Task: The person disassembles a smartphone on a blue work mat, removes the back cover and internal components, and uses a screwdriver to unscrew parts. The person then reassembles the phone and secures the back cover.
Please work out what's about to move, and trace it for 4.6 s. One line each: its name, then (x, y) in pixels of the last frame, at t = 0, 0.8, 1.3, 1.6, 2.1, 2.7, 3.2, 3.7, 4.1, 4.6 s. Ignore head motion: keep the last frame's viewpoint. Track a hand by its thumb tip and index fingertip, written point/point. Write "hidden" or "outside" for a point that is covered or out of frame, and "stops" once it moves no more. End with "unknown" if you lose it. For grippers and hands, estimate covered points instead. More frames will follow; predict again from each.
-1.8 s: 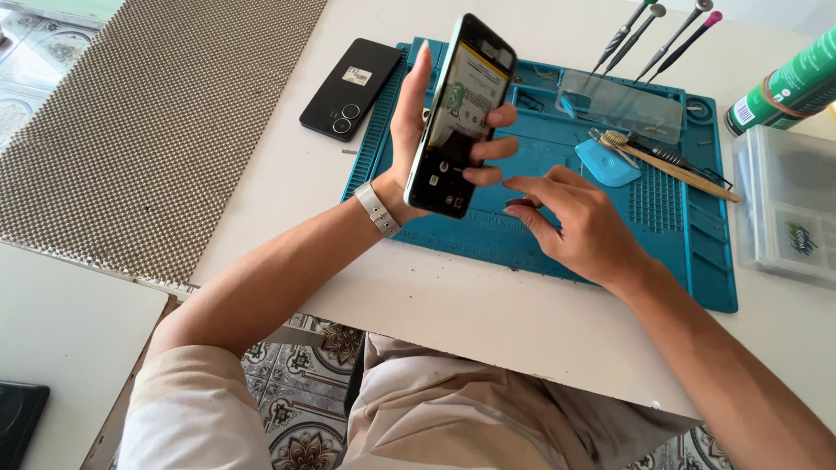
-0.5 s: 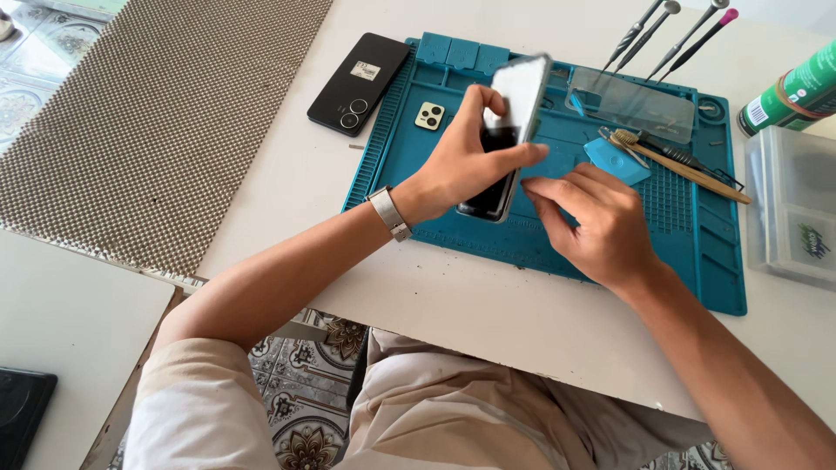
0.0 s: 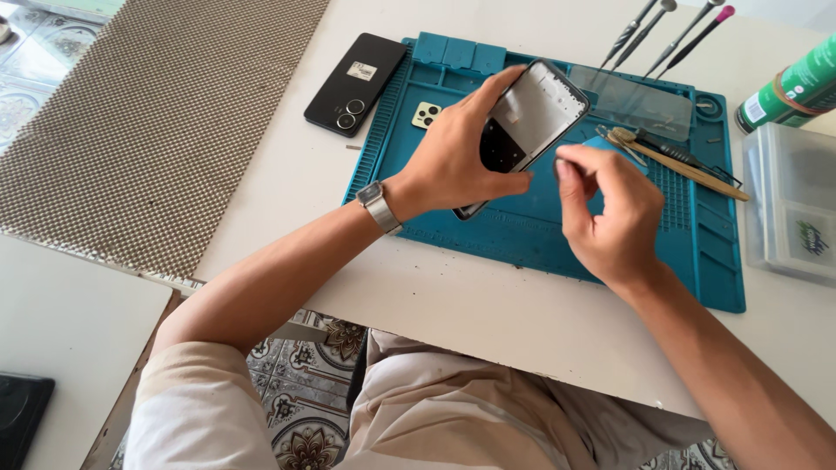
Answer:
opened smartphone body with pale green frame: (520, 134) (520, 147) (524, 160) (522, 160) (525, 168) (532, 190) (531, 190) (526, 188) (524, 187) (520, 181)
small thin metal pry pick: hidden (557, 178) (566, 184) (571, 188) (580, 194) (614, 166) (580, 164) (568, 164) (536, 193) (563, 175)
left hand: (523, 180)/(518, 67) (523, 111)/(553, 96) (530, 125)/(549, 110) (527, 124)/(544, 109) (532, 132)/(552, 122) (549, 157)/(560, 142) (544, 158)/(547, 141) (538, 155)/(536, 147) (539, 153)/(538, 146) (532, 142)/(536, 145)
right hand: (561, 164)/(564, 156) (546, 180)/(560, 151) (542, 177)/(541, 145) (564, 162)/(547, 131) (574, 187)/(589, 173) (628, 158)/(640, 141) (589, 149)/(598, 147) (574, 150)/(584, 152) (544, 180)/(555, 182) (538, 195)/(552, 164)

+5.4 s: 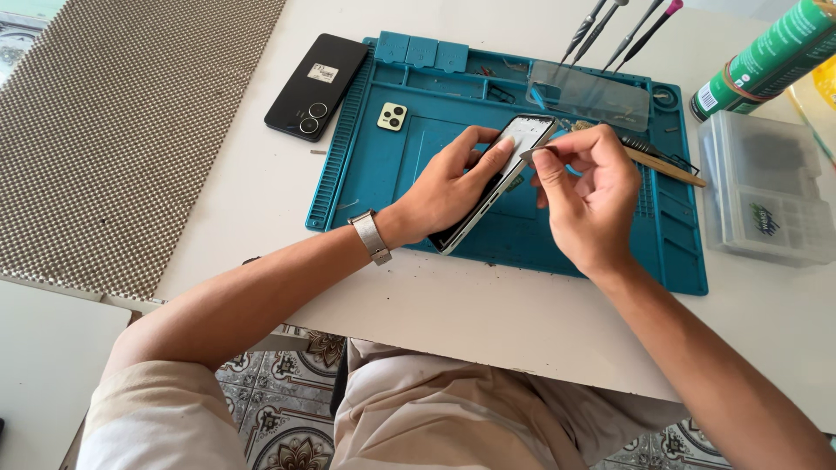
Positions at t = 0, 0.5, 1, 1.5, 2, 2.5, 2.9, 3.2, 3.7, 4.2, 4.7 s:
opened smartphone body with pale green frame: (494, 184) (493, 182) (484, 144) (478, 155) (466, 140) (468, 148) (481, 180) (496, 202) stops
small thin metal pry pick: (532, 157) (526, 163) (521, 169) (532, 161) (558, 135) (517, 157) (536, 184) (565, 187) (524, 202) (522, 209) (531, 197)
left hand: (506, 147)/(505, 145) (504, 145)/(502, 144) (507, 140)/(485, 73) (481, 99)/(490, 129) (455, 86)/(492, 126) (466, 100)/(487, 146) (497, 152)/(499, 174) (518, 172)/(515, 193) (518, 164)/(523, 186) (524, 167)/(525, 194) (527, 167)/(524, 199)
right hand: (538, 155)/(552, 157) (531, 160)/(540, 166) (523, 165)/(535, 166) (533, 162)/(544, 159) (564, 130)/(568, 135) (524, 161)/(523, 156) (541, 187)/(549, 178) (566, 190)/(575, 191) (522, 211)/(527, 217) (524, 215)/(524, 224) (528, 200)/(528, 213)

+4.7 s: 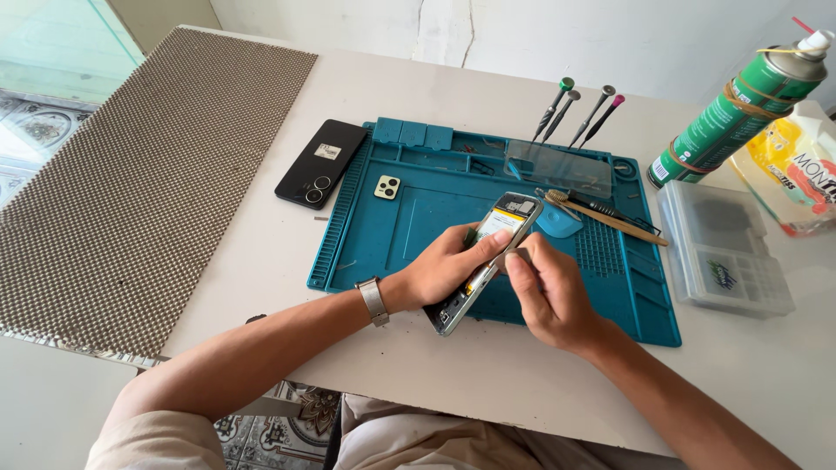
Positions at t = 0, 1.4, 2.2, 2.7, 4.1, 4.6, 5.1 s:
opened smartphone body with pale green frame: (483, 262) (483, 257) (481, 252) (465, 240) (475, 249) (479, 255) (489, 275)
small thin metal pry pick: (511, 257) (508, 253) (483, 273) (490, 266) (539, 212) hidden hidden
left hand: (504, 233)/(507, 259) (499, 227)/(500, 261) (497, 218)/(498, 253) (470, 198)/(475, 245) (481, 219)/(504, 241) (489, 225)/(506, 240) (503, 270)/(502, 238)
right hand: (508, 260)/(510, 271) (508, 257)/(515, 271) (485, 278)/(490, 292) (491, 269)/(496, 283) (530, 214)/(529, 224) (523, 216)/(519, 228) (522, 220)/(528, 241)

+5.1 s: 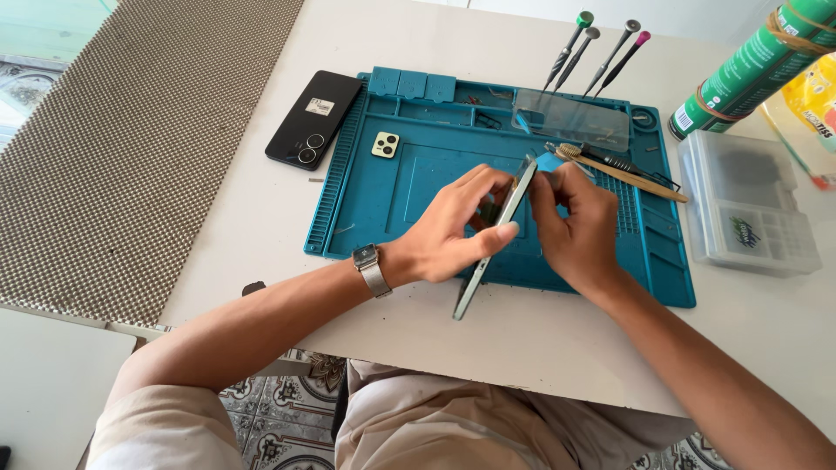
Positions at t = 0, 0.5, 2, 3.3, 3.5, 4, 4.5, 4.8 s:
opened smartphone body with pale green frame: (495, 236) (495, 202) (468, 184) (481, 199) (480, 200) (479, 206) stops
left hand: (511, 232)/(510, 196) (496, 219)/(513, 150) (463, 166)/(487, 146) (437, 230)/(452, 169) (418, 229)/(444, 167) (427, 242)/(440, 170) (441, 239)/(448, 171) (448, 238)/(450, 176)
right hand: (533, 176)/(538, 199) (506, 200)/(515, 210) (474, 236)/(487, 245) (544, 170)/(548, 165) (542, 173)/(549, 170) (554, 180)/(574, 197) (550, 185)/(568, 205) (547, 184)/(563, 200)

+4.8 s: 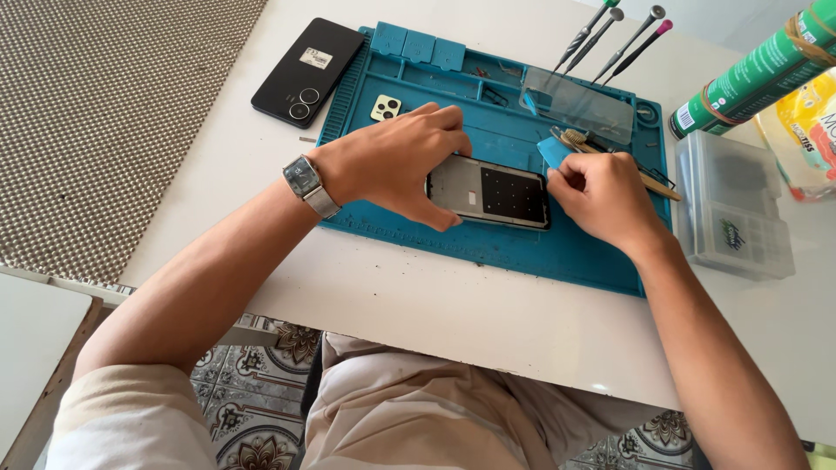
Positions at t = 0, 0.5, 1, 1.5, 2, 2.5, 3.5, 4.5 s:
small thin metal pry pick: hidden hidden hidden (555, 194) hidden hidden hidden (466, 172)
left hand: (448, 222)/(455, 156) (421, 85)/(416, 74) (426, 252)/(435, 163) (439, 227)/(441, 154) (443, 227)/(445, 155) (442, 226)/(444, 158) (430, 225)/(443, 160) (424, 230)/(443, 160)
right hand: (552, 175)/(564, 193) (557, 162)/(567, 181) (555, 169)/(568, 188) (556, 181)/(568, 204) (558, 175)/(567, 200) (548, 164)/(563, 179) (549, 177)/(574, 190) (470, 173)/(487, 181)

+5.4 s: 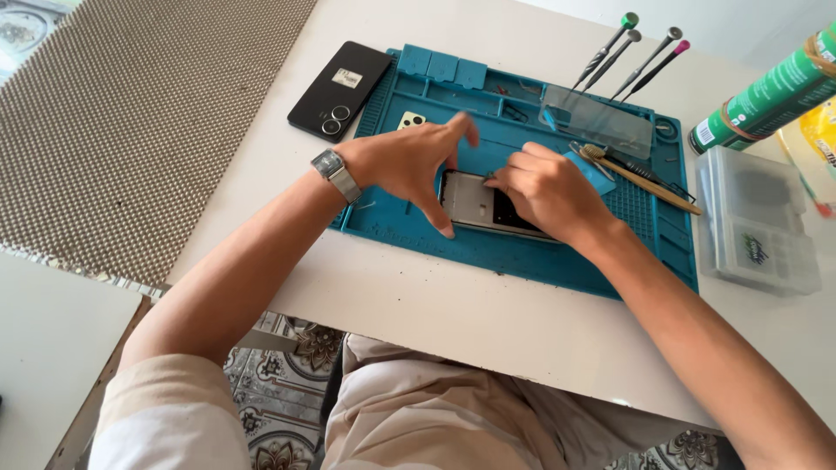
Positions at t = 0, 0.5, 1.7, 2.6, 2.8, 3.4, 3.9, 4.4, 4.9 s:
opened smartphone body with pale green frame: (499, 206) (498, 206) (531, 196) (542, 189) stops
small thin metal pry pick: (491, 180) (481, 181) (558, 184) (494, 172) (493, 170) (486, 197) (484, 193) hidden hidden
left hand: (440, 235)/(469, 142) (440, 234)/(470, 136) (464, 221)/(491, 154) (480, 225)/(503, 156) (482, 228)/(503, 156) (482, 224)/(501, 156) (483, 223)/(501, 153) (479, 159)/(505, 153) (493, 175)/(506, 160)
right hand: (496, 188)/(500, 188) (494, 186)/(491, 185) (559, 186)/(561, 182) (492, 162)/(491, 172) (493, 161)/(490, 171) (485, 190)/(486, 200) (483, 187)/(484, 193) (476, 206)/(480, 205) (476, 215)/(486, 214)

